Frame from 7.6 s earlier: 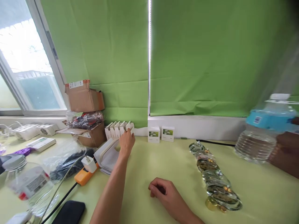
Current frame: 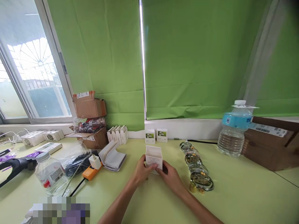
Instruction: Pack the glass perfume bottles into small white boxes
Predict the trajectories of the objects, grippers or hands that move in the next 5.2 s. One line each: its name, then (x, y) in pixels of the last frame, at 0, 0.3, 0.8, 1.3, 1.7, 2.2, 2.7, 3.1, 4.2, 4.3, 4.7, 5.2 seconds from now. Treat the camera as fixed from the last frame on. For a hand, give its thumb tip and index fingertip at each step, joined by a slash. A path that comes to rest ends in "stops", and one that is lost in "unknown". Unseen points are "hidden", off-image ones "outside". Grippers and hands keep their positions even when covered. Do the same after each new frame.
white folded cardboard insert: (109, 151) (109, 151) (109, 151) (109, 151) (116, 146) (126, 140) (175, 146) (192, 148) (182, 149) (182, 147) (181, 142) (174, 146)
left hand: (157, 164)/(152, 160) (154, 167)/(153, 162) (139, 153)/(139, 151) (114, 150)/(116, 146) (114, 151)/(114, 152) (112, 134)/(111, 132) (144, 143)/(144, 140) (161, 156)/(163, 146) (160, 150)/(161, 140) (151, 140)/(153, 134) (151, 147)/(151, 149) (156, 158)/(155, 152)
right hand: (157, 169)/(156, 162) (157, 168)/(160, 156) (152, 184)/(149, 179) (146, 192)/(142, 192) (146, 194)/(142, 193) (146, 192)/(142, 188) (160, 164)/(154, 154) (174, 153)/(164, 150) (173, 150)/(171, 152) (177, 147)/(175, 149) (181, 143)/(180, 143) (174, 147)/(174, 150)

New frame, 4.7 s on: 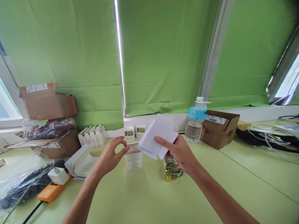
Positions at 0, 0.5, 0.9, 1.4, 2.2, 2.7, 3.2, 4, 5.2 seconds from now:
small white printed box: (134, 158) (133, 160) (142, 172) (142, 171) (142, 170) (144, 170) (144, 167) (144, 166) (134, 158)
white folded cardboard insert: (157, 138) (151, 144) (142, 149) (146, 149) (144, 149) (143, 152) (143, 156) (143, 157) (133, 150)
left hand: (129, 146)/(129, 148) (134, 157)/(134, 150) (138, 169)/(140, 159) (135, 154)/(140, 160) (134, 156)/(137, 157) (134, 150)/(138, 154) (134, 150)/(137, 153) (140, 169)/(139, 160) (132, 162)/(130, 151)
right hand: (157, 138)/(157, 139) (151, 143)/(152, 146) (144, 151)/(143, 152) (147, 153)/(147, 152) (147, 151)/(149, 150) (147, 149)/(148, 144) (151, 145)/(149, 144) (154, 144)/(152, 147) (173, 156)/(172, 154)

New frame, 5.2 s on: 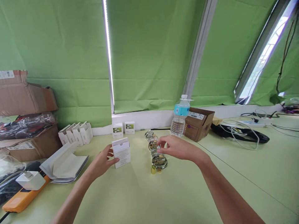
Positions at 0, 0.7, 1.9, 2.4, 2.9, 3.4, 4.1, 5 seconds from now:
round glass perfume bottle: (159, 162) (160, 163) (158, 154) (137, 175) (132, 179) (132, 177) (132, 178) (131, 181)
left hand: (119, 158)/(117, 148) (137, 159)/(138, 166) (144, 172)/(140, 164) (148, 179)/(140, 178) (140, 180)/(132, 180) (140, 179)/(134, 179) (141, 181)/(134, 180) (141, 187)/(139, 176)
right hand: (159, 150)/(158, 148) (165, 159)/(161, 157) (162, 151)/(164, 154) (145, 173)/(142, 174) (163, 168)/(161, 166) (159, 174)/(154, 169) (158, 170)/(158, 177) (135, 172)/(130, 177)

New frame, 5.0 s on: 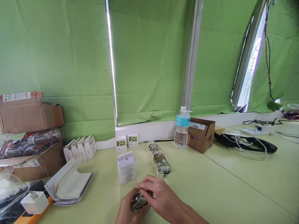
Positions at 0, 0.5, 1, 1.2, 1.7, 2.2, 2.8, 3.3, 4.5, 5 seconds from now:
left hand: (149, 207)/(147, 194) (148, 205)/(147, 196) (149, 206)/(147, 196) (149, 206)/(147, 197) (147, 205)/(147, 196) (145, 205)/(147, 196) (148, 204)/(147, 197) (147, 205)/(146, 201) stops
right hand: (143, 189)/(138, 195) (143, 193)/(138, 196) (142, 194)/(135, 194) (142, 193)/(135, 192) (142, 194)/(133, 191) (143, 196)/(135, 188) (140, 192)/(139, 193) (138, 193)/(141, 192) (162, 203)/(157, 201) (156, 188)/(154, 193)

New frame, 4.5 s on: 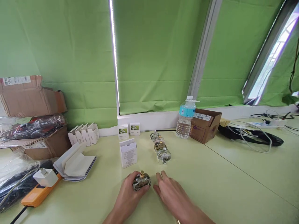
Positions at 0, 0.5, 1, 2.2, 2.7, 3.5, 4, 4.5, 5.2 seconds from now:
gold cylindrical perfume cap: hidden hidden hidden (146, 165) (145, 168) (141, 174) (141, 176) stops
left hand: (147, 186)/(145, 182) (147, 187)/(145, 183) (145, 184)/(140, 168) (143, 183)/(147, 171) (143, 183)/(143, 172) (146, 184)/(147, 179) (144, 185)/(142, 172) (122, 164)/(105, 150) (118, 160)/(109, 150)
right hand: (161, 185)/(156, 183) (156, 172)/(153, 176) (169, 194)/(167, 198) (146, 165)/(144, 166) (144, 170)/(142, 170) (141, 175)/(140, 179) (140, 179)/(138, 178) (142, 180)/(142, 180) (141, 182)/(142, 179)

